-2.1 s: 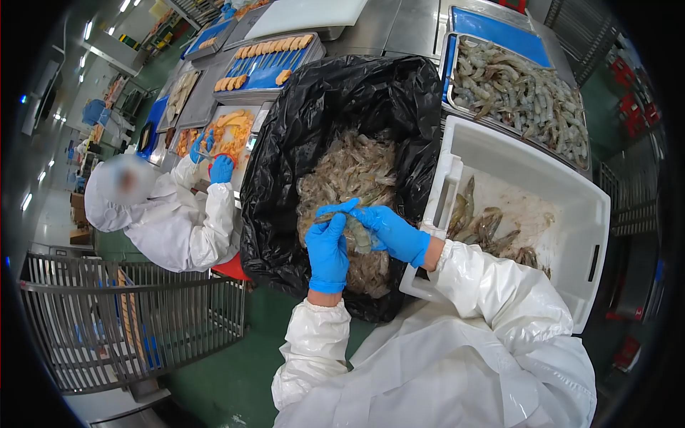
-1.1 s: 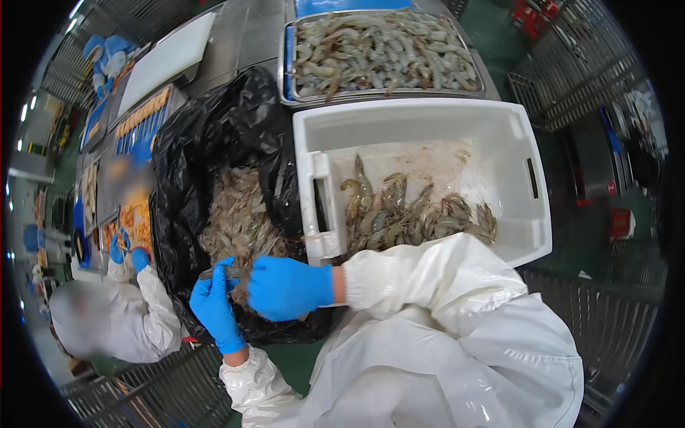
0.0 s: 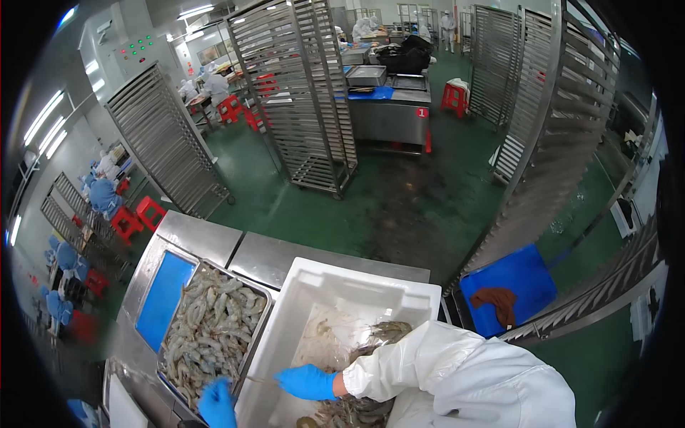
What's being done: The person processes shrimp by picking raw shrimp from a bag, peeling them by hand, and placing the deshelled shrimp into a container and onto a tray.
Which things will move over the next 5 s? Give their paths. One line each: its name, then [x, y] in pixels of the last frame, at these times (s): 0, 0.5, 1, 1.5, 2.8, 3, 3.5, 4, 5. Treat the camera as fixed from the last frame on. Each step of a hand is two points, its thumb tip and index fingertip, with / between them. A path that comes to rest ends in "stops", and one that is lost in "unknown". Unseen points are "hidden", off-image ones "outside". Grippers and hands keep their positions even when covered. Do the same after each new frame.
raw grey shrimp: [268, 381] outside outside outside outside outside outside outside outside
left hand: [227, 388]/[227, 382] outside outside outside outside outside stops
right hand: [283, 387]/[276, 378] outside outside outside outside outside outside outside outside

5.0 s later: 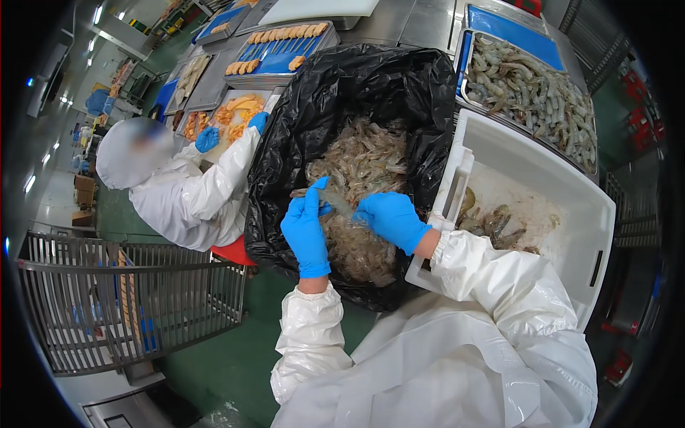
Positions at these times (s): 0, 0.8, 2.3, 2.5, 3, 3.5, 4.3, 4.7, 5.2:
raw grey shrimp: [333, 199] [355, 223] hidden hidden hidden hidden hidden hidden hidden
raw grey shrimp: hidden hidden [470, 194] [388, 200] [321, 211] [337, 207] [340, 202] [337, 204] [359, 209]
left hand: [311, 189]/[322, 195] [344, 206]/[348, 220] [445, 168]/[450, 163] [362, 185]/[372, 176] [330, 206]/[327, 187] [325, 191]/[334, 185] [353, 199]/[356, 193] stops
right hand: [362, 218]/[363, 211] [367, 250]/[372, 243] [469, 188]/[461, 173] [419, 193]/[394, 176] [342, 214]/[349, 220] [357, 224]/[370, 225] [365, 212]/[367, 204] [368, 212]/[372, 201] [372, 210]/[375, 207]

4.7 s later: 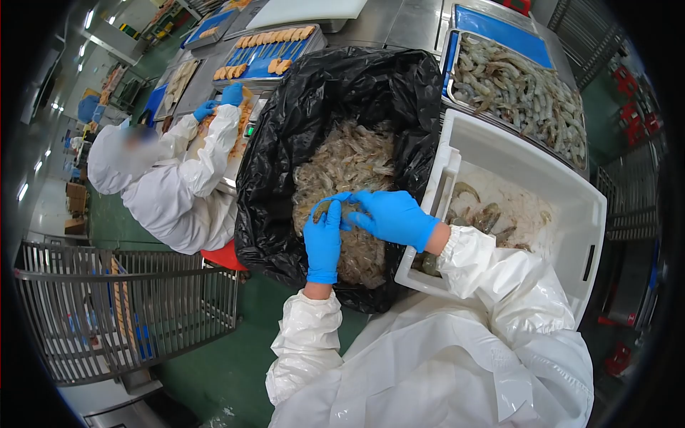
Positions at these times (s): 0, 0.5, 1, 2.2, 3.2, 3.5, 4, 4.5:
raw grey shrimp: [324, 208] [346, 212] [344, 210] [354, 217] [317, 206] [419, 109] hidden hidden
left hand: [336, 202]/[341, 200] [335, 199]/[341, 196] [349, 206]/[348, 202] [347, 209]/[350, 200] [301, 190]/[306, 186] [399, 92]/[400, 90] [542, 70]/[543, 62] [507, 186]/[510, 182]
right hand: [355, 215]/[359, 203] [360, 213]/[362, 209] [356, 218]/[363, 208] [360, 212]/[352, 219] [343, 231]/[341, 228] [426, 215]/[417, 202] [461, 196]/[459, 190] [504, 178]/[499, 173]

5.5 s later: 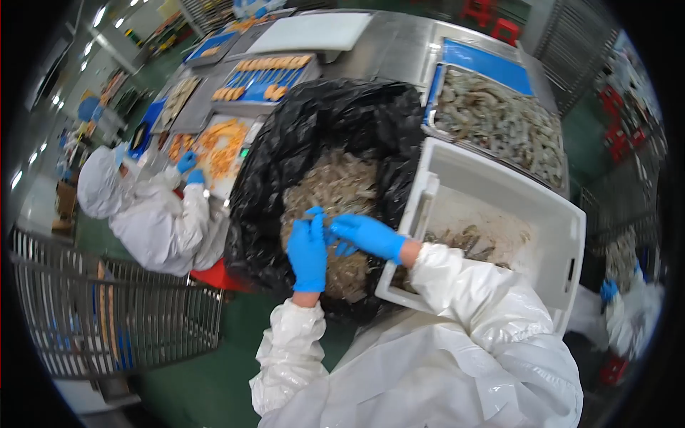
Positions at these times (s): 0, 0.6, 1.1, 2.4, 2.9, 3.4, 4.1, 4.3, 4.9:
raw grey shrimp: [324, 223] [335, 215] [323, 225] [338, 221] [333, 221] [345, 225] stops
left hand: [318, 219]/[318, 215] [327, 218]/[333, 215] [306, 216]/[322, 211] [329, 225]/[336, 225] [338, 224]/[342, 213] [333, 224]/[338, 230] [331, 219]/[336, 228] stops
right hand: [333, 226]/[326, 236] [338, 227]/[346, 234] [345, 233]/[358, 239] [345, 234]/[342, 235] [346, 235]/[348, 244] [354, 225]/[347, 224] [345, 233]/[349, 225] [342, 230]/[348, 225] [341, 225]/[340, 213]

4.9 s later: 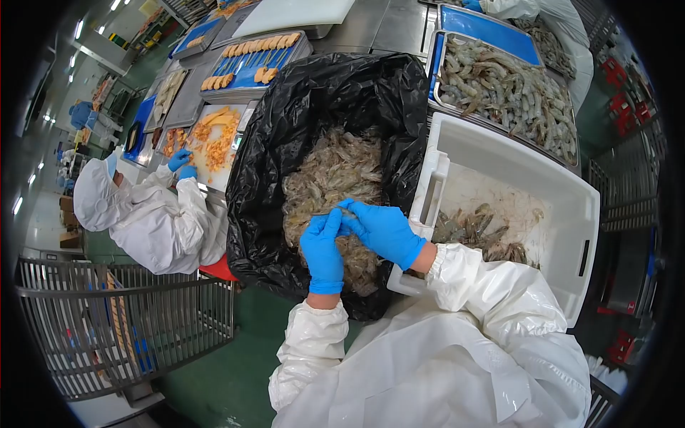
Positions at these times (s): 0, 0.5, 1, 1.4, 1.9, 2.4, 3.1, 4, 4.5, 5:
raw grey shrimp: [347, 214] [341, 224] [313, 214] [398, 175] [502, 128] hidden hidden hidden hidden hidden
raw grey shrimp: hidden hidden hidden hidden hidden [496, 231] [426, 176] [297, 219] [290, 219] [303, 214]
left hand: [334, 215]/[339, 217] [325, 211]/[334, 206] [302, 212]/[307, 217] [327, 222]/[326, 234] [509, 134]/[508, 137] [548, 84]/[541, 79] [420, 194]/[410, 172] [292, 219]/[295, 209] [282, 213]/[297, 205] [306, 216]/[310, 212]
right hand: [346, 220]/[344, 206] [348, 255]/[343, 251] [319, 225]/[331, 219] [341, 238]/[348, 236] [500, 211]/[500, 209] [506, 237]/[507, 234] [448, 193]/[450, 179] [307, 230]/[318, 233] [328, 181]/[330, 195] [316, 228]/[327, 219]

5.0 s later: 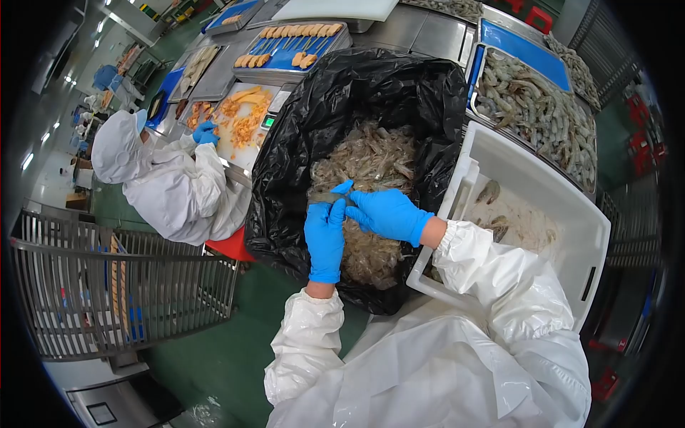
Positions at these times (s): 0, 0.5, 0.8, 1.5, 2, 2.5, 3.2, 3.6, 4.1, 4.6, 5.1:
raw grey shrimp: [338, 198] [351, 209] [353, 212] [358, 221] [367, 228] [365, 216] [466, 156] [513, 128] hidden hidden hidden
raw grey shrimp: [488, 192] [488, 192] [488, 192] [488, 192] [488, 192] [488, 192] [488, 192] [489, 198] [490, 205] [532, 207] [402, 194]
left hand: [343, 200]/[346, 197] [344, 205]/[355, 196] [350, 212]/[346, 207] [345, 208]/[354, 219] [356, 212]/[356, 222] [351, 203]/[358, 198] [364, 195]/[360, 213] [509, 115]/[509, 119] [569, 106]/[569, 97] [525, 219]/[529, 218] [376, 185]/[389, 180]
right hand: [349, 214]/[360, 207] [362, 216]/[362, 219] [358, 221]/[348, 197] [369, 215]/[369, 212] [364, 215]/[372, 214] [354, 234]/[352, 237] [384, 214]/[385, 207] [496, 188]/[494, 184] [500, 209]/[500, 208] [531, 214]/[534, 208] [412, 209]/[408, 185]

